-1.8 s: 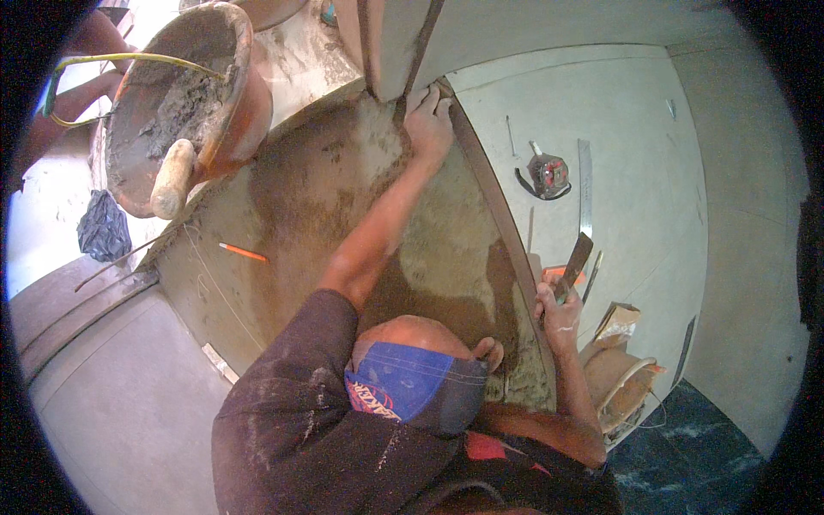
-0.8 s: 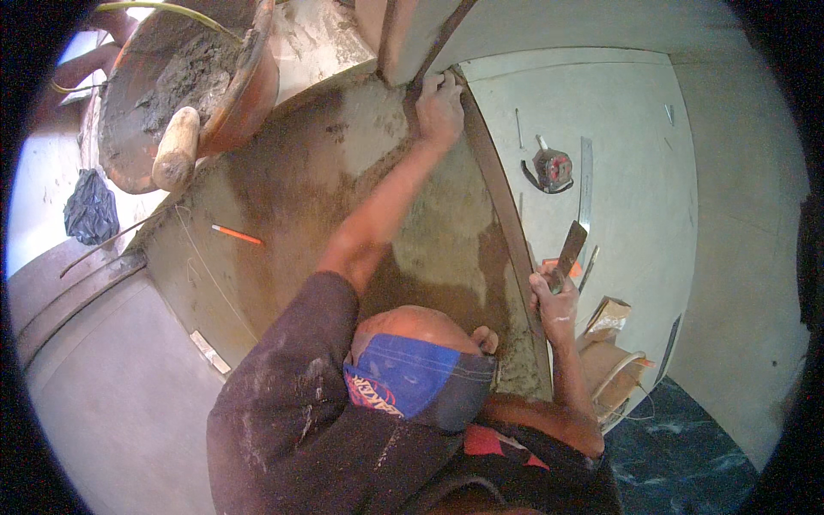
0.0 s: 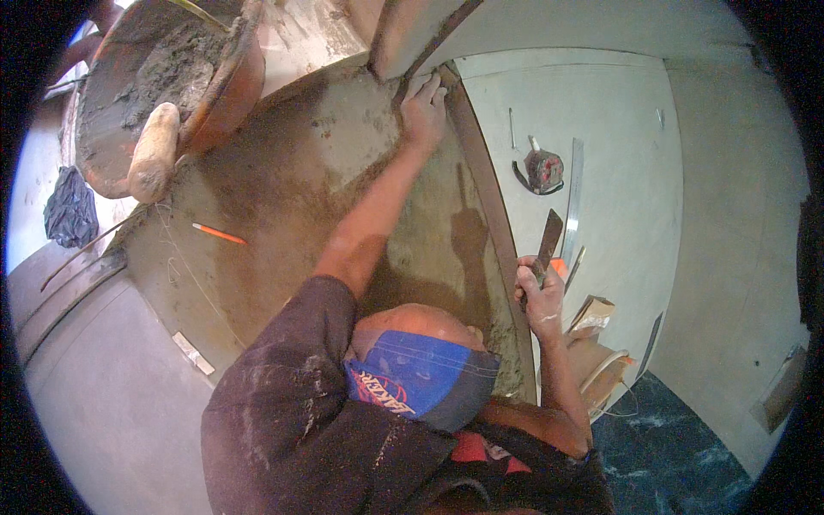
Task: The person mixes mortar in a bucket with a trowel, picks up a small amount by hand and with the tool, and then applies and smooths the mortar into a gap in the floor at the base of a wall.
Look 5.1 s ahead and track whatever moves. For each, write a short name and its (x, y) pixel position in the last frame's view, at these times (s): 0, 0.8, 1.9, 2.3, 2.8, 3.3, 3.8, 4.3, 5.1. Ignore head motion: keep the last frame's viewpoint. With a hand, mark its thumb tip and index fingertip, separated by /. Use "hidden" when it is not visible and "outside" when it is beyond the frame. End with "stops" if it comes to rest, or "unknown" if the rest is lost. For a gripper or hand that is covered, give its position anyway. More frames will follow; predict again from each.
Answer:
metal putty knife: (543, 255) (400, 139) (404, 133) (405, 131) (394, 130) (424, 148) (409, 136) (401, 132) (388, 132)
left hand: (445, 90)/(437, 75) (439, 94)/(440, 82) (428, 91)/(439, 82) (422, 88)/(436, 79) (427, 91)/(441, 83) (444, 99)/(439, 79) (434, 97)/(435, 80) stops
right hand: (522, 266)/(521, 263) (431, 126)/(406, 104) (432, 117)/(411, 100) (432, 118)/(413, 101) (427, 119)/(407, 100) (440, 133)/(424, 115) (435, 121)/(414, 103) (428, 118)/(410, 100) (420, 115)/(400, 97)

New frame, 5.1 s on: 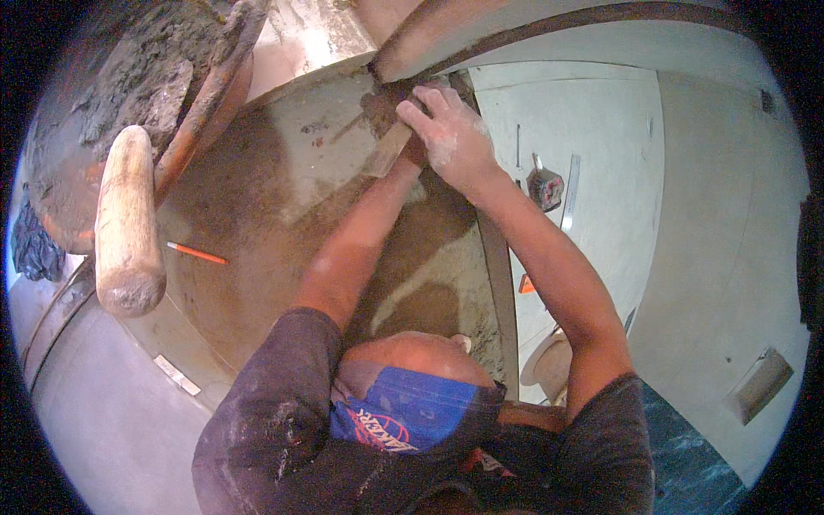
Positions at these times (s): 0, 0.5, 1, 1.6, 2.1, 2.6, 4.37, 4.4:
metal putty knife: (393, 144) (402, 141) (407, 137) (397, 129) (415, 135) (517, 270) (465, 107) (466, 107)
left hand: (433, 101)/(439, 84) (444, 99)/(448, 83) (455, 101)/(453, 84) (459, 102)/(452, 84) (463, 102)/(452, 84) (460, 87)/(444, 81) (327, 290)/(322, 274) (328, 289)/(322, 274)
right hand: (429, 127)/(409, 105) (434, 132)/(415, 110) (442, 129)/(423, 108) (424, 126)/(411, 109) (451, 134)/(433, 111) (517, 278)/(516, 263) (473, 128)/(483, 123) (472, 127)/(483, 122)

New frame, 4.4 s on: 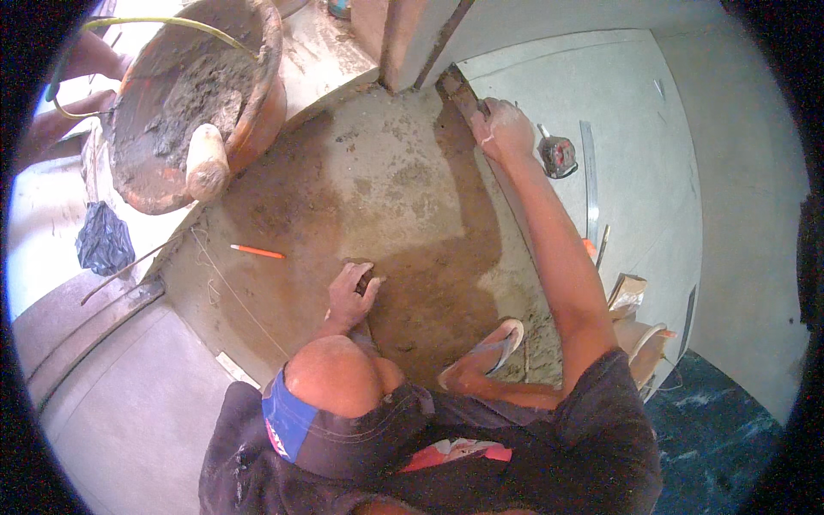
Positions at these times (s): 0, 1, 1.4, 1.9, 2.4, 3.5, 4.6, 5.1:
metal putty knife: (466, 99) (503, 124) (511, 126) (503, 122) (412, 139) (399, 123) (393, 118) (397, 114)
left hand: (376, 280)/(369, 266) (450, 98)/(441, 86) (461, 85)/(448, 79) (459, 86)/(450, 80) (467, 126)/(463, 98) (472, 133)/(462, 106) (474, 141)/(462, 114) (476, 140)/(464, 115)
right hand: (474, 114)/(485, 109) (508, 149)/(517, 138) (511, 151)/(521, 141) (502, 146)/(509, 136) (437, 128)/(420, 111) (425, 113)/(417, 101) (419, 115)/(409, 103) (422, 115)/(410, 103)

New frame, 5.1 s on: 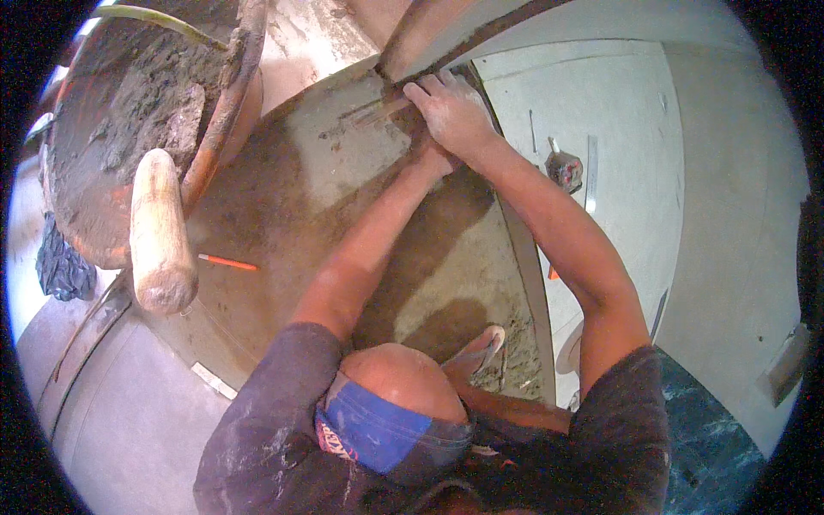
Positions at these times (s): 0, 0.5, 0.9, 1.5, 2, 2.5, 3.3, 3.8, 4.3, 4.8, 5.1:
metal putty knife: (393, 109) (389, 107) (402, 114) (388, 127) (399, 118) (377, 137) (389, 118) (397, 112) (397, 109) (466, 159) (495, 161)
left hand: (472, 138)/(462, 109) (472, 132)/(457, 97) (470, 138)/(464, 103) (477, 154)/(471, 120) (485, 155)/(476, 127) (462, 151)/(462, 125) (447, 162)/(448, 143) (445, 158)/(447, 134) (455, 142)/(454, 117) (467, 123)/(459, 83) (455, 111)/(452, 75)
right hand: (423, 113)/(410, 97) (426, 108)/(411, 90) (432, 108)/(418, 90) (414, 124)/(407, 111) (425, 114)/(415, 99) (421, 114)/(411, 98) (419, 117)/(410, 99) (424, 114)/(415, 95) (436, 108)/(424, 89) (490, 160)/(481, 137) (495, 169)/(497, 150)

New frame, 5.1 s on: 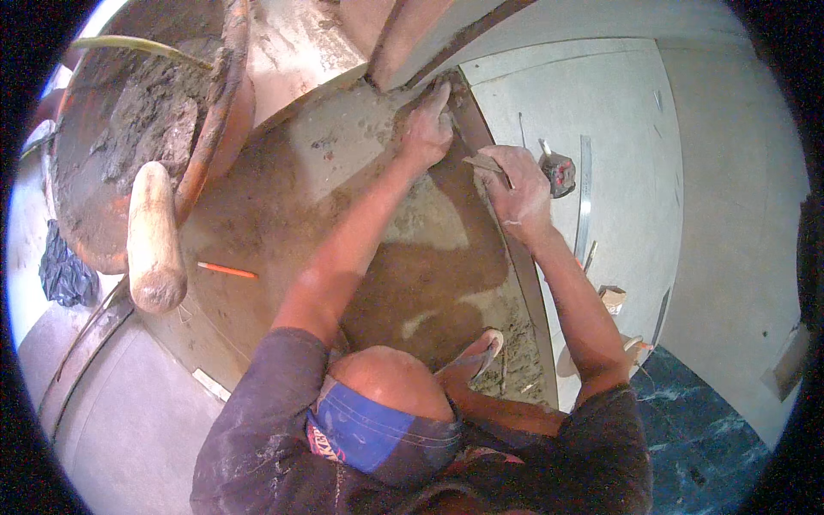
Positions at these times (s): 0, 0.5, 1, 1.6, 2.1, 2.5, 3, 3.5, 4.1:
metal putty knife: (487, 165) (541, 161) (560, 137) (530, 164) (386, 129) (364, 127) (368, 114) (375, 114) (384, 133)
left hand: (447, 116)/(444, 81) (449, 117)/(451, 73) (456, 128)/(450, 96) (441, 114)/(436, 89) (369, 112)/(367, 98) (333, 121)/(324, 104) (331, 123)/(324, 106) (332, 121)/(324, 106) (338, 117)/(330, 106)
right hand: (486, 172)/(488, 154) (520, 177)/(531, 164) (539, 156)/(546, 154) (507, 172)/(514, 157) (417, 132)/(399, 115) (401, 121)/(389, 105) (404, 122)/(397, 106) (415, 118)/(406, 102) (420, 135)/(408, 116)

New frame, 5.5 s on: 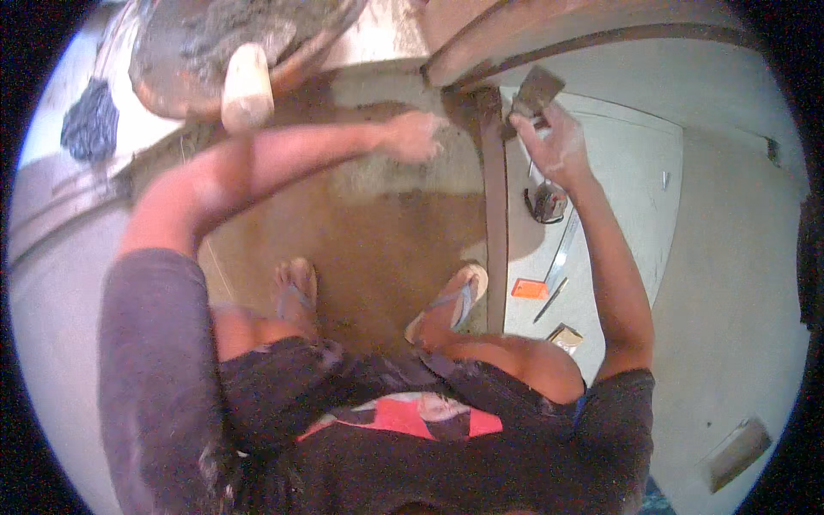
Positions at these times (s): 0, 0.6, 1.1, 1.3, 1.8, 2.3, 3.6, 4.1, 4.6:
metal putty knife: (530, 100) (433, 87) (414, 106) (405, 106) (409, 100) (420, 100) (486, 77) (614, 148) (616, 165)
left hand: (440, 148)/(446, 126) (501, 134)/(487, 104) (508, 136)/(500, 114) (508, 142)/(499, 119) (505, 141)/(497, 122) (510, 134)/(498, 114) (490, 136)/(485, 111) (489, 125)/(490, 116) (499, 114)/(502, 109)
right hand: (516, 118)/(524, 105) (437, 84)/(432, 74) (432, 109)/(428, 104) (430, 111)/(426, 104) (433, 109)/(427, 99) (447, 104)/(440, 95) (499, 95)/(503, 85) (621, 144)/(616, 140) (625, 162)/(621, 158)

